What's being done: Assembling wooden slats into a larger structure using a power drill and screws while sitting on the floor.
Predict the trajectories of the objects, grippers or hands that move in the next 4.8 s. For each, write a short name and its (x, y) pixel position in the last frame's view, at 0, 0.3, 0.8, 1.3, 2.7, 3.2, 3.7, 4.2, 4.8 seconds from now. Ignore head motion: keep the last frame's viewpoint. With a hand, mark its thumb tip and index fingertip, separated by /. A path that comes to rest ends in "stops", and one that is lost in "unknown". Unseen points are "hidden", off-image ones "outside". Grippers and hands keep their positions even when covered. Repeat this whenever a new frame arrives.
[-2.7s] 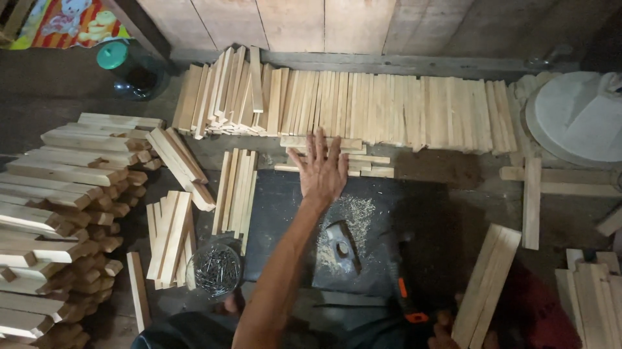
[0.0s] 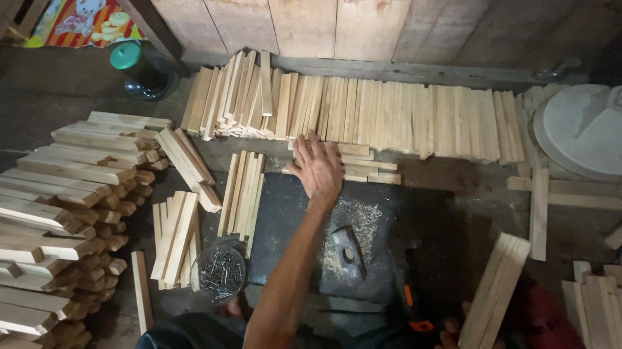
joined wooden slat assembly: (494, 294) (487, 299) (447, 285) (381, 336) outside outside outside outside outside
thin wooden slat: (315, 107) (314, 107) (380, 230) (363, 327) outside outside outside outside outside
left hand: (331, 144)/(308, 130) (309, 115)/(305, 116) (382, 294)/(370, 276) outside outside outside outside outside/(320, 348) outside
right hand: (440, 331)/(455, 309) (492, 333)/(456, 314) (442, 321)/(413, 292) outside/(363, 332) outside outside outside outside outside

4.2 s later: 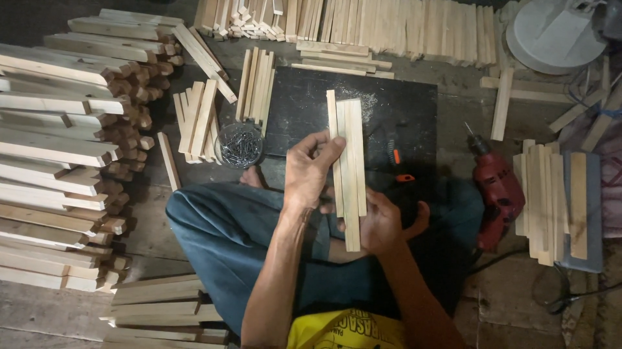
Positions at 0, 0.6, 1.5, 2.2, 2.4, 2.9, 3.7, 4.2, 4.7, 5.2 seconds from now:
joined wooden slat assembly: (352, 171) (353, 176) (357, 183) (350, 184) (349, 186) (344, 232) (327, 221) (325, 171) (331, 173) (335, 173)
thin wooden slat: (334, 154) (339, 160) (341, 169) (337, 166) (336, 166) (347, 202) (345, 200) (331, 148) (335, 150) (338, 151)
red power drill: (497, 189) (497, 189) (497, 189) (497, 189) (497, 189) (497, 189) (497, 189) (500, 180) (495, 196) (508, 161)
left hand: (345, 141)/(339, 140) (348, 147)/(344, 149) (342, 157)/(348, 157) (338, 151)/(343, 156) (333, 158)/(348, 161) (313, 180)/(345, 185) (334, 191)/(344, 194) (338, 139)/(327, 150) (342, 139)/(328, 150) (345, 138)/(329, 148)
right hand: (369, 191)/(345, 182) (363, 177)/(347, 178) (356, 171)/(349, 183) (349, 170)/(350, 189) (341, 186)/(356, 193) (353, 175)/(354, 176) (350, 172)/(340, 173) (494, 172)/(510, 172) (523, 201)/(513, 206) (543, 186)/(519, 171)

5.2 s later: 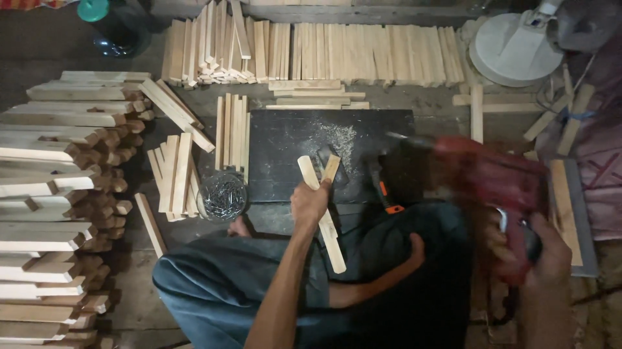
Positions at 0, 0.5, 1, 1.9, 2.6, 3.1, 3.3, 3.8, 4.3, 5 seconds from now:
red power drill: (491, 182) (392, 169) (389, 168) (380, 156) (375, 154) (369, 154) (368, 155) (369, 162) (501, 161) (481, 190)
left hand: (327, 179)/(313, 188) (328, 182)/(315, 191) (328, 180)/(315, 190) (328, 184)/(321, 193) (329, 180)/(319, 199) (329, 179)/(324, 199) (329, 182)/(318, 193) stops
right hand: (531, 217)/(504, 200) (401, 187)/(406, 129) (398, 184)/(404, 126) (381, 173)/(386, 123) (380, 181)/(381, 121) (371, 172)/(375, 125) (370, 167)/(373, 124) (369, 173)/(371, 127) (548, 184)/(530, 178) (505, 205)/(486, 199)

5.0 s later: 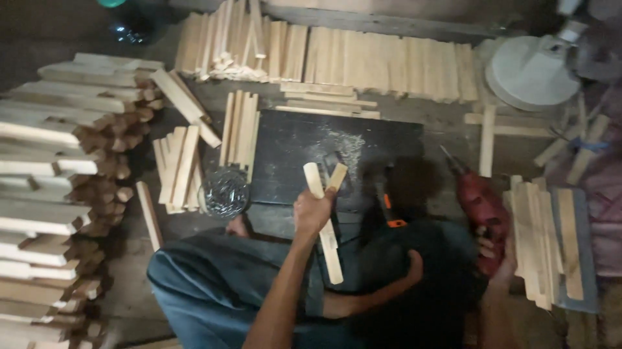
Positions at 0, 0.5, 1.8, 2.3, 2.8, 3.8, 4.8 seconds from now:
thin wooden slat: (325, 196) (332, 198) (328, 196) (326, 195) (327, 196) (322, 196) (310, 220)
hammer with black and orange handle: (386, 199) (386, 199) (386, 199) hidden hidden (389, 187) (369, 206)
left hand: (331, 187)/(319, 195) (332, 192)/(325, 199) (336, 187)/(321, 192) (334, 187)/(320, 193) (333, 189)/(321, 193) (333, 189)/(322, 198) (317, 230)/(322, 223)
right hand: (508, 229)/(489, 221) (391, 202)/(396, 189) (343, 195)/(338, 170) (347, 175)/(345, 172) (336, 171)/(337, 168) (380, 197)/(374, 192) (368, 198)/(359, 207)

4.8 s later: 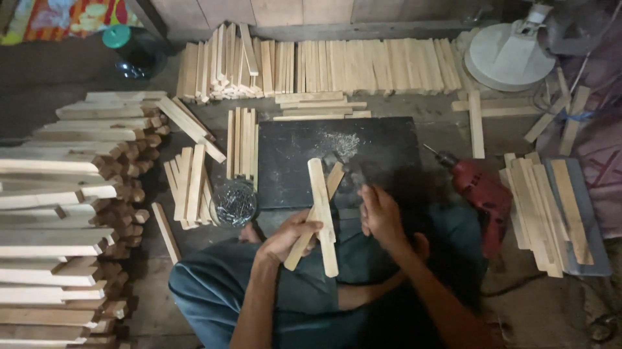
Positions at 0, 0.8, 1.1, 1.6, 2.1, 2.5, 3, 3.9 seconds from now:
joined wooden slat assembly: (323, 217) (308, 207) (307, 210) (307, 208) (308, 209) (307, 209) (305, 212) (298, 193)
thin wooden slat: (314, 216) (316, 202) (315, 204) (316, 202) (315, 204) (314, 204) (310, 209) (287, 183)
hammer with black and orange handle: (368, 198) (355, 203) (361, 196) (398, 184) (409, 197) (399, 199) (356, 199) (311, 177)
left hand: (321, 224)/(325, 219) (318, 219)/(306, 204) (304, 222)/(302, 207) (301, 223)/(299, 210) (301, 221)/(299, 207) (301, 221)/(298, 209) (299, 223)/(297, 209) (295, 197)/(289, 213)
right hand: (366, 189)/(358, 200) (350, 210)/(354, 200) (356, 202)/(356, 203) (384, 193)/(374, 197) (402, 211)/(388, 202) (375, 204)/(370, 211) (349, 207)/(357, 199) (302, 183)/(312, 186)

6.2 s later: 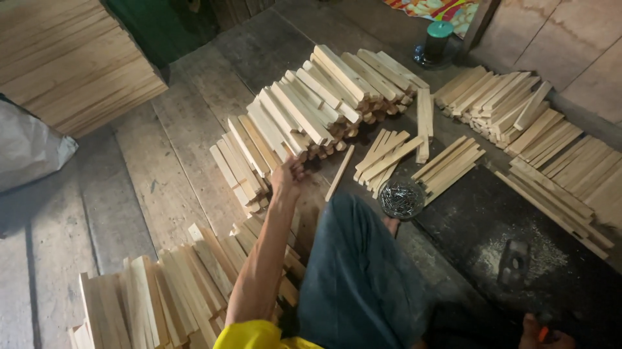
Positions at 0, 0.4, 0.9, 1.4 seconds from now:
joined wooden slat assembly: (271, 134) (363, 148) (520, 305) (510, 311)
left hand: (290, 156)/(296, 159) (362, 217)/(357, 215) (462, 341)/(454, 332) (453, 342)/(456, 333)
right hand: (532, 308)/(556, 329) (545, 314)/(562, 335) (502, 312)/(499, 299) (491, 316)/(493, 302)

